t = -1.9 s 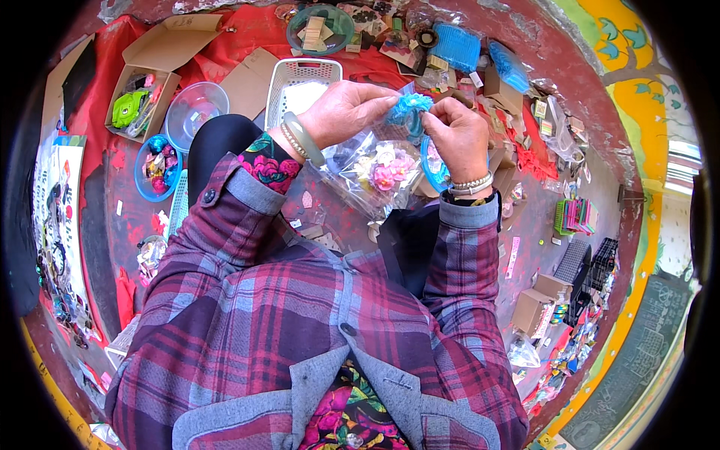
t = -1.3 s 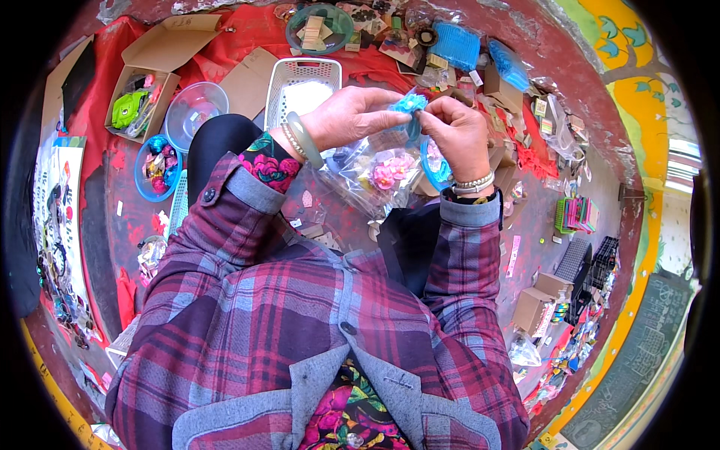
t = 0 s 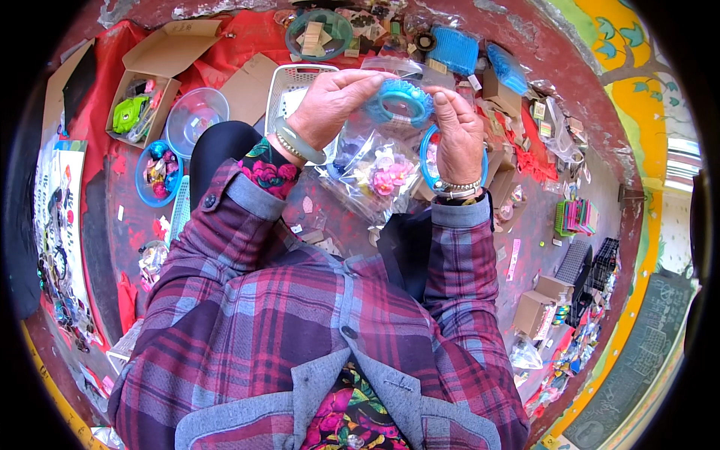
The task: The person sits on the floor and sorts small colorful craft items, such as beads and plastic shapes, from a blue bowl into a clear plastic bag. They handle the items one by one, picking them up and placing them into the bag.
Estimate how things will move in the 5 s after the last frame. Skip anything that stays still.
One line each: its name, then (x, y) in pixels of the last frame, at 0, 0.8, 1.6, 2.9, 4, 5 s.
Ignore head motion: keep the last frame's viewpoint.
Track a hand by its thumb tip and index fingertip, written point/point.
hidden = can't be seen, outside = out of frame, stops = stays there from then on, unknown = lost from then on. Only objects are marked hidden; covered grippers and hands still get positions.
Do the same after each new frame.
blue frilly hair tie: (399, 102) (429, 96) (380, 131) hidden (371, 124) (353, 123)
clear plastic bag: (403, 96) (430, 78) (383, 114) (378, 134) (387, 113) (368, 112)
left hand: (377, 80)/(394, 81) (329, 43)/(361, 48) (367, 69)/(389, 68) (380, 120)/(394, 104) (362, 81)/(380, 76) (346, 74)/(362, 68)
right hand: (439, 93)/(426, 91) (474, 99)/(464, 92) (451, 95)/(431, 96) (395, 114)/(403, 102) (527, 257)/(525, 255) (472, 316)/(470, 317)

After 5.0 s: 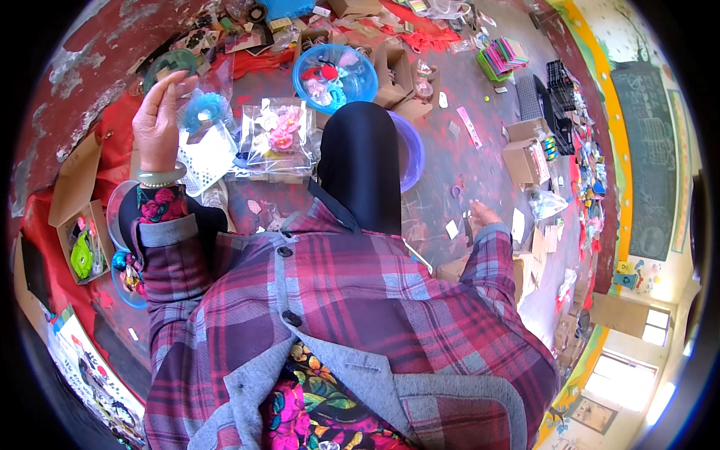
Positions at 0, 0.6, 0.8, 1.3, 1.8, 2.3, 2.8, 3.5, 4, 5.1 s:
blue frilly hair tie: (204, 112) (211, 112) (209, 114) (232, 118) (238, 108) (239, 101) (248, 107) (240, 109) (233, 103) (245, 107)
clear plastic bag: (208, 97) (216, 98) (213, 100) (238, 93) (236, 91) (237, 88) (244, 93) (240, 95) (241, 86) (249, 99)
left hand: (170, 88)/(180, 74) (178, 86)/(189, 72) (181, 88)/(190, 74) (177, 89)/(194, 75) (183, 82)/(198, 72) (192, 82)/(205, 70) (190, 84)/(204, 70) (195, 86)/(200, 79) (199, 85)/(203, 67) (217, 93)/(220, 93)
right hand: (470, 198)/(470, 201) (511, 171)/(496, 165) (507, 155)/(493, 155) (293, 73)/(291, 47) (261, 58)/(256, 55) (262, 60)/(254, 57) (270, 60)/(259, 57) (275, 67)/(259, 70) (266, 48)/(260, 41) (261, 77)/(263, 76)

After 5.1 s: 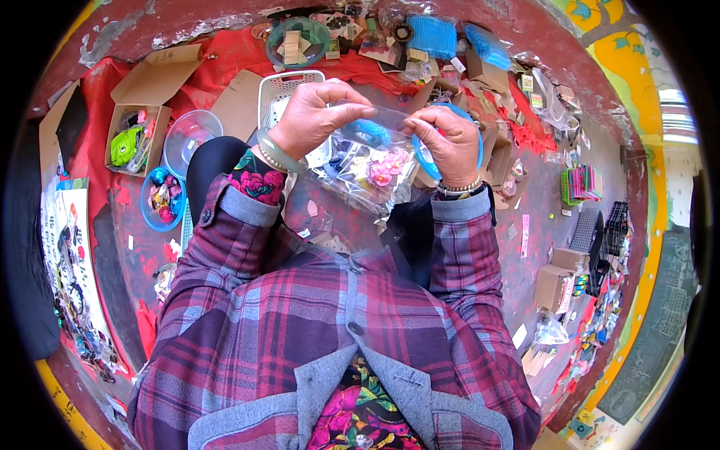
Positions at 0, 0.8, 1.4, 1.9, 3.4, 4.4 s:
blue frilly hair tie: (369, 133) (371, 165) (391, 158) (376, 153) stops
clear plastic bag: (377, 127) (371, 145) (381, 155) (370, 152) (375, 158) (375, 158)
left hand: (365, 113)/(366, 113) (340, 105)/(349, 111) (350, 151)/(349, 147) (344, 146)/(347, 141) (293, 127)/(298, 133) (316, 128)/(308, 129)
right hand: (411, 125)/(411, 124) (403, 168)/(400, 152) (412, 169)/(411, 167) (394, 165)/(394, 161) (523, 131)/(511, 135) (467, 115)/(457, 113)

